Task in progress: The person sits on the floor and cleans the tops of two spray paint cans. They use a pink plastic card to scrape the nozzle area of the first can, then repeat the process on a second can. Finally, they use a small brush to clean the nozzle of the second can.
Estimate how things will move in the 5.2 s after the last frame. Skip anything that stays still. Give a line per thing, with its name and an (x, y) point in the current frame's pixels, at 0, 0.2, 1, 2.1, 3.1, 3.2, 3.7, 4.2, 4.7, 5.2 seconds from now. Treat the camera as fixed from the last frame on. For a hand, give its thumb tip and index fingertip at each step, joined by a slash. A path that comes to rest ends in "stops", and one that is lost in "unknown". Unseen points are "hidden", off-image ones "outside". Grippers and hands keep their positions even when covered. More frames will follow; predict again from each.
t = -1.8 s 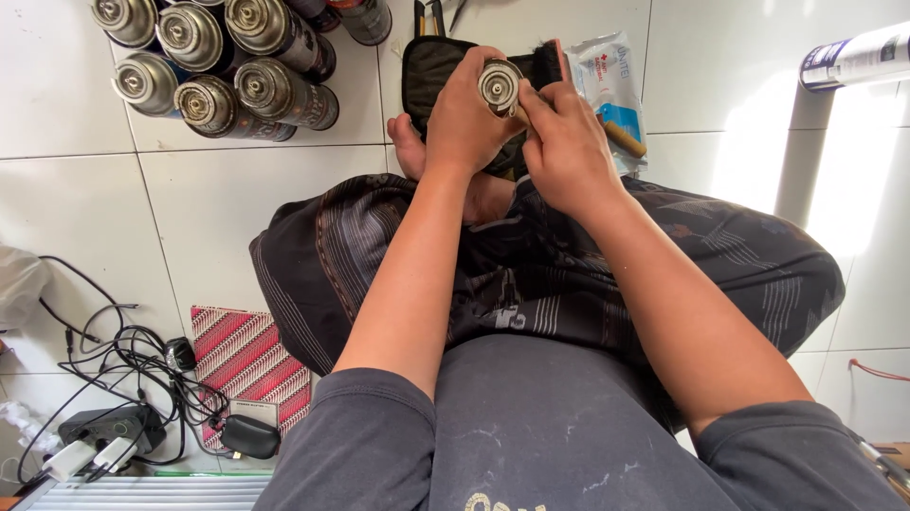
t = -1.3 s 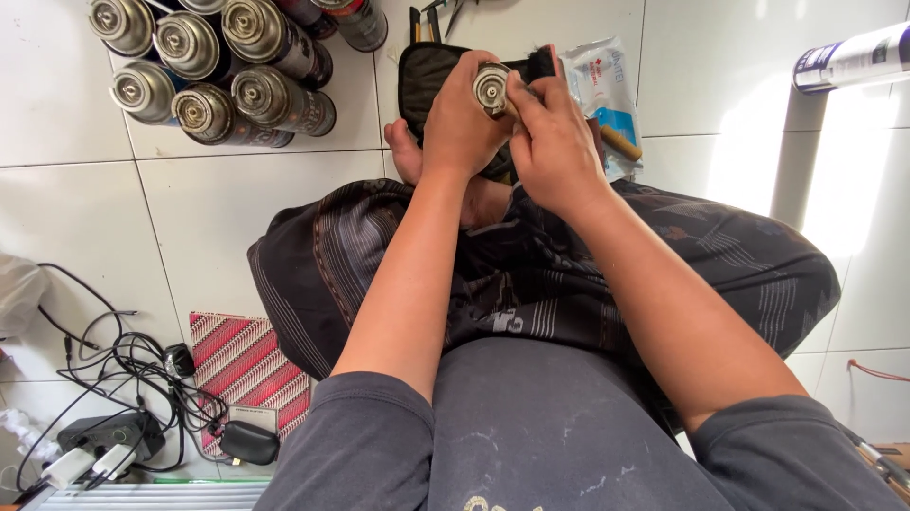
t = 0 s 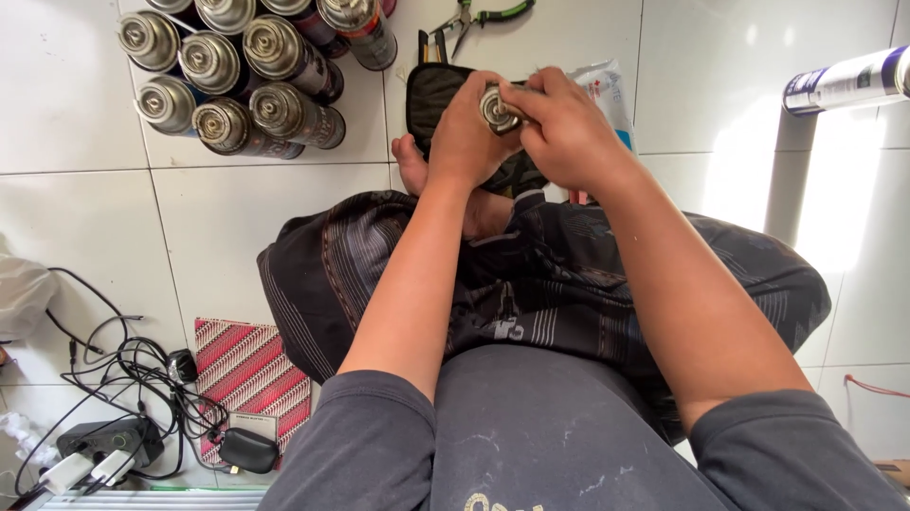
small brown sandpaper piece: (512, 97) (498, 98) (502, 122) (502, 138) (509, 151) (513, 145) (516, 123) (518, 102) stops
black fabric pad: (452, 116) (452, 116) (452, 116) (452, 116) (468, 131) stops
left hand: (523, 130)/(507, 99) (520, 130)/(505, 103) (513, 120)/(507, 96) (500, 126)/(502, 92) (508, 157)/(507, 99) (508, 159)/(511, 104) (514, 148)/(514, 103) (517, 145)/(515, 105) (524, 148)/(515, 110) (525, 150)/(515, 111)
right hand: (530, 124)/(500, 92) (516, 111)/(489, 79) (520, 150)/(507, 101) (522, 158)/(510, 121) (530, 171)/(513, 129) (530, 165)/(515, 121) (525, 157)/(517, 106) (525, 142)/(516, 94) (529, 128)/(509, 89) (531, 132)/(515, 90)

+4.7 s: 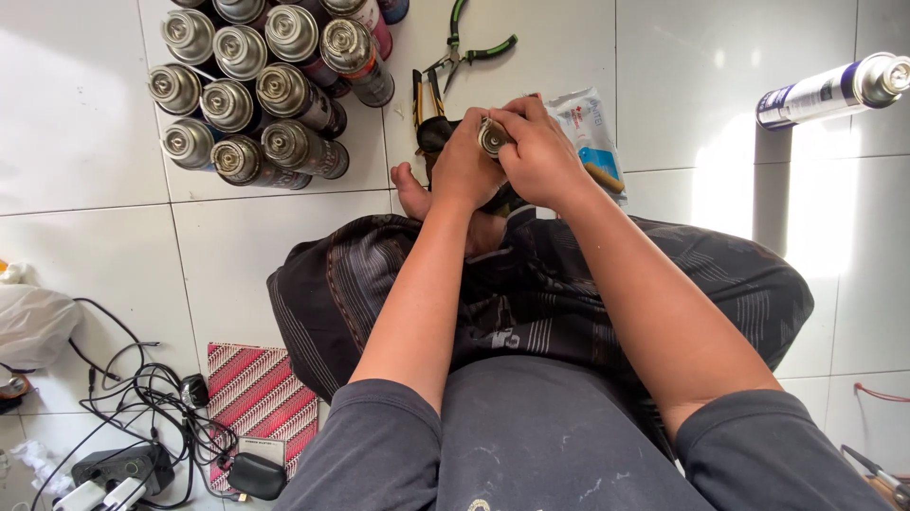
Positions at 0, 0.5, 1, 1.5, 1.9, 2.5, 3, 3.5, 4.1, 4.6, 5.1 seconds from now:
small brown sandpaper piece: (496, 122) (499, 122) (510, 143) (505, 158) (501, 159) (496, 151) (500, 158) (508, 173) (508, 161) (507, 160) (506, 174)
black fabric pad: (459, 153) (459, 153) (459, 153) (459, 153) (459, 153) (459, 153) (466, 152) (490, 143) stops
right hand: (511, 147)/(490, 113) (513, 150)/(496, 113) (521, 165)/(509, 120) (517, 177)/(511, 128) (515, 186)/(512, 135) (511, 171)/(501, 128) (518, 175)/(506, 132) (526, 195)/(517, 149) (522, 188)/(518, 140) (519, 190)/(522, 135) (517, 197)/(523, 143)

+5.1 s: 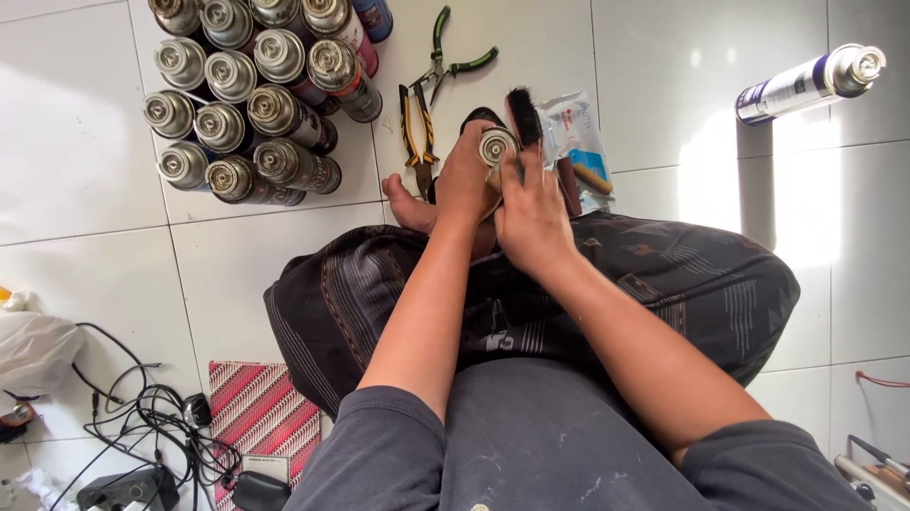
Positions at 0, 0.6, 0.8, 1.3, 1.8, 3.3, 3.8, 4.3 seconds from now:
small brown sandpaper piece: (495, 177) (491, 172) (494, 155) (499, 160) (496, 167) (504, 171) (507, 159) (496, 141)
black fabric pad: (476, 149) (476, 149) (476, 149) (473, 148) (468, 154) (495, 136) stops
left hand: (506, 163)/(493, 128) (506, 153)/(492, 124) (506, 150)/(490, 125) (505, 169)/(476, 130) (505, 153)/(497, 134) (508, 182)/(492, 123) (509, 169)/(502, 132) (506, 172)/(500, 147)
right hand: (506, 199)/(510, 146) (503, 196)/(508, 141) (504, 190)/(507, 136) (511, 183)/(503, 140) (510, 188)/(505, 138) (517, 196)/(511, 148) (517, 179)/(510, 138) (499, 153)/(493, 122)

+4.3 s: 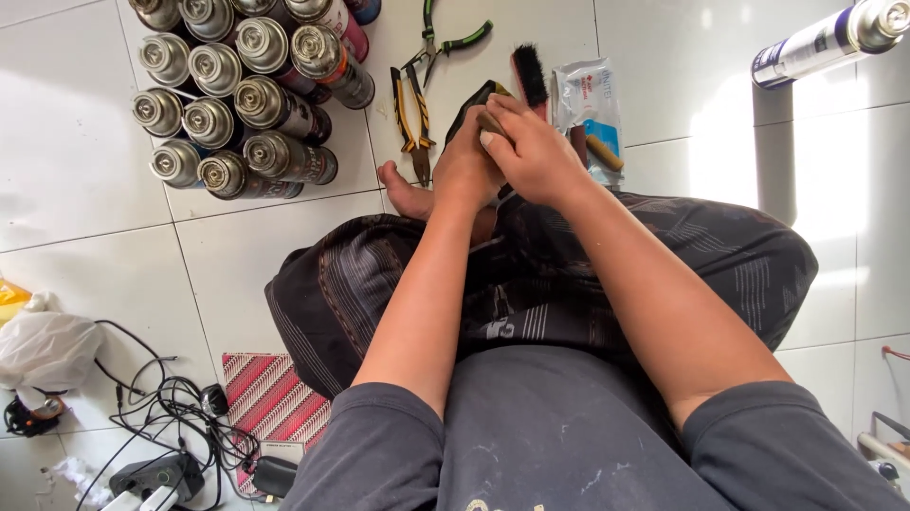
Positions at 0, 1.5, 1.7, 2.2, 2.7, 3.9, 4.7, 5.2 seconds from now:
small brown sandpaper piece: (491, 124) (514, 121) (504, 108) (504, 115) (516, 137) (506, 123) (502, 138) (505, 150)
left hand: (502, 156)/(496, 130) (519, 159)/(501, 116) (518, 160)/(499, 117) (521, 158)/(499, 115) (513, 147)/(497, 110) (503, 145)/(498, 115) stops
right hand: (493, 136)/(487, 104) (516, 122)/(511, 107) (507, 115)/(504, 101) (505, 125)/(502, 102) (511, 146)/(517, 115) (507, 141)/(511, 102) (493, 161)/(502, 118) (504, 169)/(506, 127)

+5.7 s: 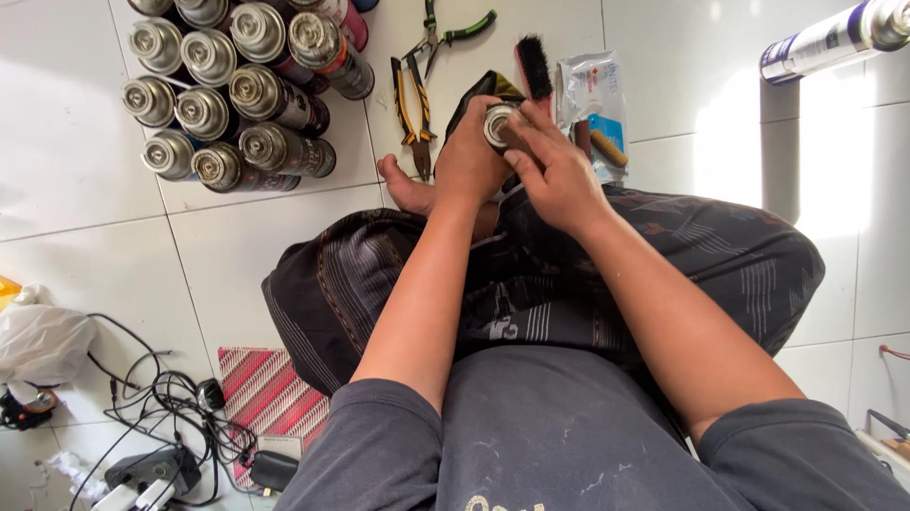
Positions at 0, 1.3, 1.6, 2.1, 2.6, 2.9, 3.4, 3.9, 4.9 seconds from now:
small brown sandpaper piece: (515, 139) (512, 134) (507, 123) (510, 134) (480, 137) (487, 143) (474, 128) stops
right hand: (513, 152)/(509, 116) (507, 144)/(502, 114) (502, 135)/(497, 106) (507, 148)/(504, 115) (479, 157)/(478, 119) (483, 161)/(484, 123) (478, 152)/(479, 116) (482, 158)/(482, 119) (484, 159)/(481, 117)

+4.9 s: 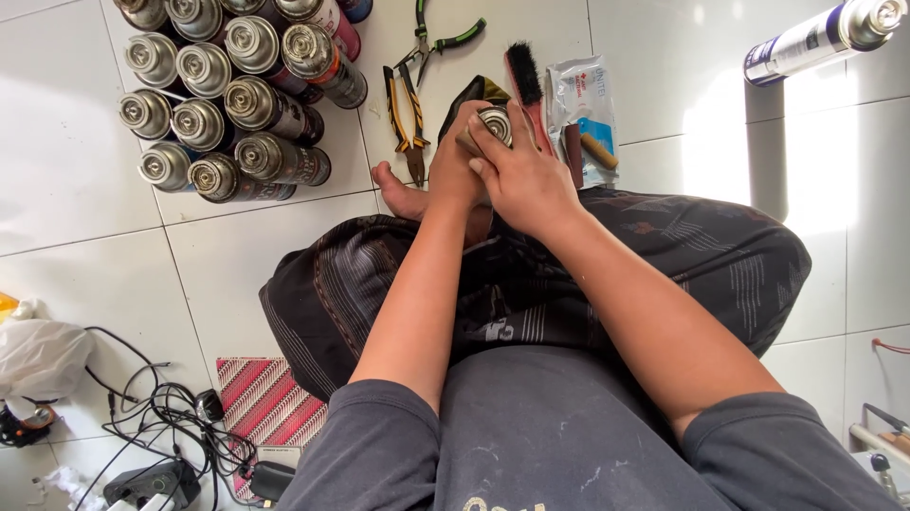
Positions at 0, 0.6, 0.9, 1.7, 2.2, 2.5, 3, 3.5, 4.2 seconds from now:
small brown sandpaper piece: (471, 138) (480, 157) (471, 139) (486, 159) (503, 129) (522, 126) (498, 113) (488, 112) (477, 103)
right hand: (475, 164)/(471, 123) (485, 178)/(480, 138) (474, 163)/(471, 123) (490, 184)/(494, 138) (506, 143)/(497, 110) (531, 122)/(511, 112) (500, 116)/(496, 100) (493, 117)/(490, 105) (484, 109)/(478, 93)

